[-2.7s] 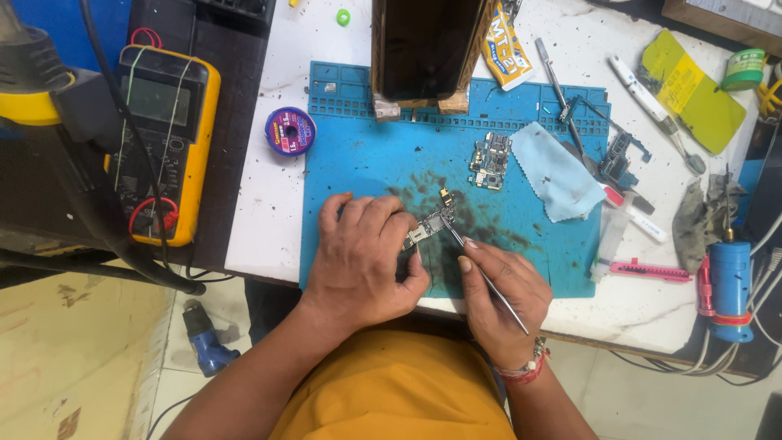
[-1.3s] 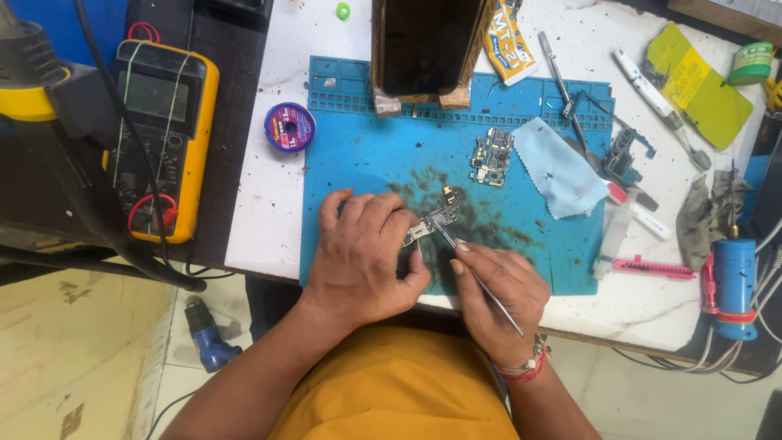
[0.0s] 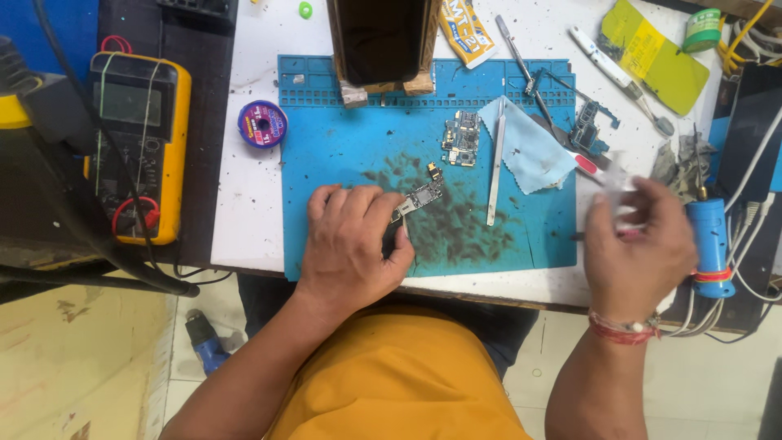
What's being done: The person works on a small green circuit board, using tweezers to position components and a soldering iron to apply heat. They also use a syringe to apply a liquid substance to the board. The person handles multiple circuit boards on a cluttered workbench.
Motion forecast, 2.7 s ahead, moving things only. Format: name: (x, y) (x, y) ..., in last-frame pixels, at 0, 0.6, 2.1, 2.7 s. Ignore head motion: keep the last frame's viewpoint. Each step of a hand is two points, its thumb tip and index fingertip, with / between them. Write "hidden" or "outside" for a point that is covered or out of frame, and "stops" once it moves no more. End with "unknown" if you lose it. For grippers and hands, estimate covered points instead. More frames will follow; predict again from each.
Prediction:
metal tweezers: (496, 163) (496, 163) (537, 228) (503, 251)
translucent white syringe: (615, 189) (385, 213) (374, 208) (379, 202)
left hand: (406, 232)/(400, 197) (337, 194)/(364, 206) (331, 196)/(342, 192) (335, 194)/(343, 194)
right hand: (595, 203)/(629, 186) (483, 190)/(508, 175) (525, 226)/(536, 212) (497, 253)/(500, 227)

